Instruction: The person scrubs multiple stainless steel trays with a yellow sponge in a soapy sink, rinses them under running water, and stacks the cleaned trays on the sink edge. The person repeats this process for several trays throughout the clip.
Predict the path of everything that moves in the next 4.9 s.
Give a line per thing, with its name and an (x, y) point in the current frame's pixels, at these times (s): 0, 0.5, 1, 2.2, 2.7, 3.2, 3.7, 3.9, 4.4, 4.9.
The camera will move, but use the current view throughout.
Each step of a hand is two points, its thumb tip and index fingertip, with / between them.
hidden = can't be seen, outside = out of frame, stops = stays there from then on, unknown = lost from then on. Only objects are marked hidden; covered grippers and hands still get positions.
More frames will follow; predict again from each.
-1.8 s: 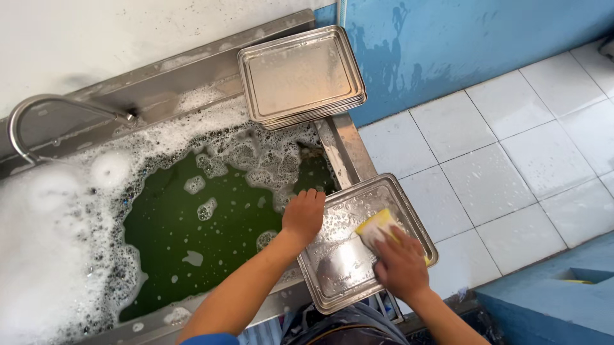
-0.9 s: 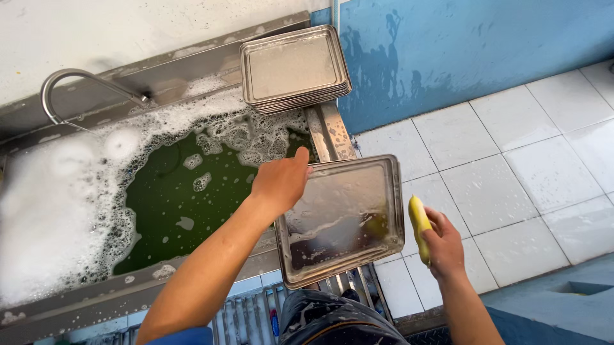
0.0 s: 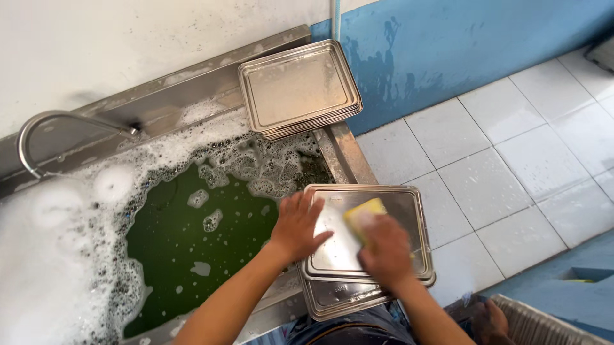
yellow sponge: (368, 219) (307, 223) (341, 226) (366, 249) (332, 264) (324, 230) (324, 230) (324, 230) hidden hidden
stainless steel tray: (365, 233) (363, 236) (344, 69) (296, 90) (296, 90) hidden hidden hidden hidden hidden
stainless steel tray: (357, 292) (357, 292) (357, 292) (367, 224) (344, 182) (293, 80) hidden hidden hidden hidden
stack of steel trays: (299, 89) (299, 89) (299, 89) (299, 89) (299, 89) (299, 89) (293, 95) (274, 114) (164, 308) outside
left hand: (330, 235)/(320, 201) (335, 187)/(315, 196) (277, 116)/(264, 115) (347, 229)/(329, 203) (301, 182)/(294, 192) (270, 117)/(252, 98) (257, 140)/(258, 141) (244, 169)/(230, 160) outside outside
right hand: (366, 251)/(363, 226) (315, 250)/(303, 229) (345, 256)/(330, 231) (382, 273)/(362, 254) (345, 288)/(328, 277) (389, 132)/(393, 114) (345, 98)/(342, 100) (331, 111)/(324, 112) (222, 239)/(188, 237) outside

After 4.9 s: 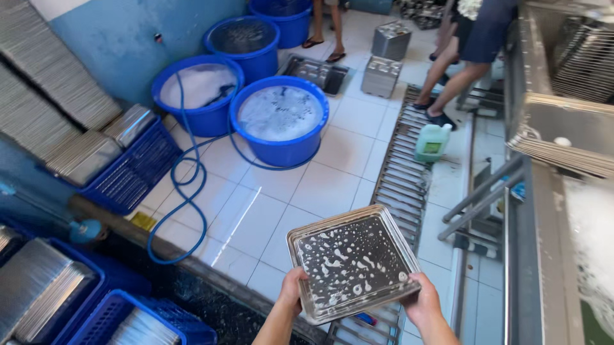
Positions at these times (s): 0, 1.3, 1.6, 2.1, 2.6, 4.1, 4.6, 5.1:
stack of steel trays: (353, 263) (306, 148) (284, 132) (266, 125) (250, 108) hidden hidden hidden
left hand: (305, 273)/(316, 273) (286, 160)/(289, 160) (268, 146)/(269, 143) (263, 138)/(251, 146) (288, 126)/(289, 133) (521, 172)/(543, 151) (487, 263)/(509, 258) (489, 270)/(509, 266)
right hand: (409, 272)/(406, 270) (327, 160)/(325, 166) (305, 145)/(303, 151) (298, 139)/(299, 144) (320, 136)/(320, 141) (492, 298)/(509, 307) unknown

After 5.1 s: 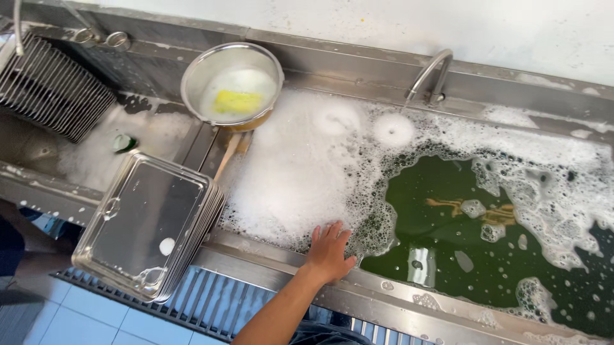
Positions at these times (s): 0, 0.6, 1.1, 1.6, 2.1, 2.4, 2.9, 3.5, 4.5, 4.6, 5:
yellow sponge: hidden (292, 167) (257, 83) (244, 91) (278, 196) (422, 236) (605, 312) outside outside outside (484, 233)
stack of steel trays: (149, 225) (149, 225) (149, 225) (177, 216) (202, 237) (324, 271) (583, 340) outside outside outside outside
left hand: (354, 260)/(348, 231) (293, 172)/(290, 152) (170, 163)/(159, 146) (138, 253)/(129, 236) (166, 267)/(162, 236) (266, 240)/(273, 191) outside outside (549, 290)/(552, 270) (545, 290)/(543, 268) (477, 229)/(470, 211)
right hand: (570, 284)/(582, 286) (297, 194)/(298, 173) (272, 108)/(269, 91) (246, 122)/(247, 88) (279, 217)/(283, 183) (395, 247)/(397, 227) (594, 308)/(582, 286) outside outside outside (500, 271)/(527, 223)

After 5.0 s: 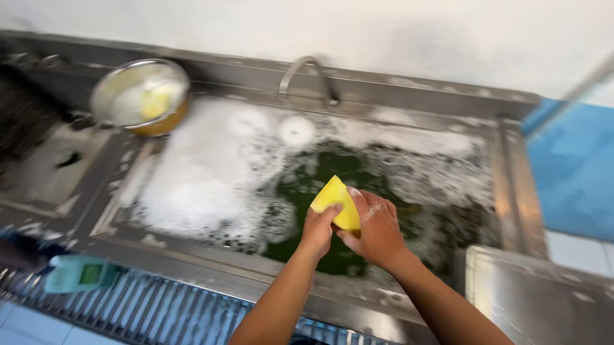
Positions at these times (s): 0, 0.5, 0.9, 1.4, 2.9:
yellow sponge: (337, 203) (158, 116) (177, 109) (163, 98) (498, 309)
stack of steel trays: (542, 299) hidden hidden hidden outside
left hand: (337, 201)/(337, 188) (172, 127)/(170, 119) (183, 125)/(185, 113) (165, 117)/(169, 109) (500, 280)/(502, 267)
right hand: (343, 231)/(354, 187) (248, 201)/(250, 181) (203, 157)/(209, 143) (194, 122)/(207, 108) (475, 327)/(496, 298)

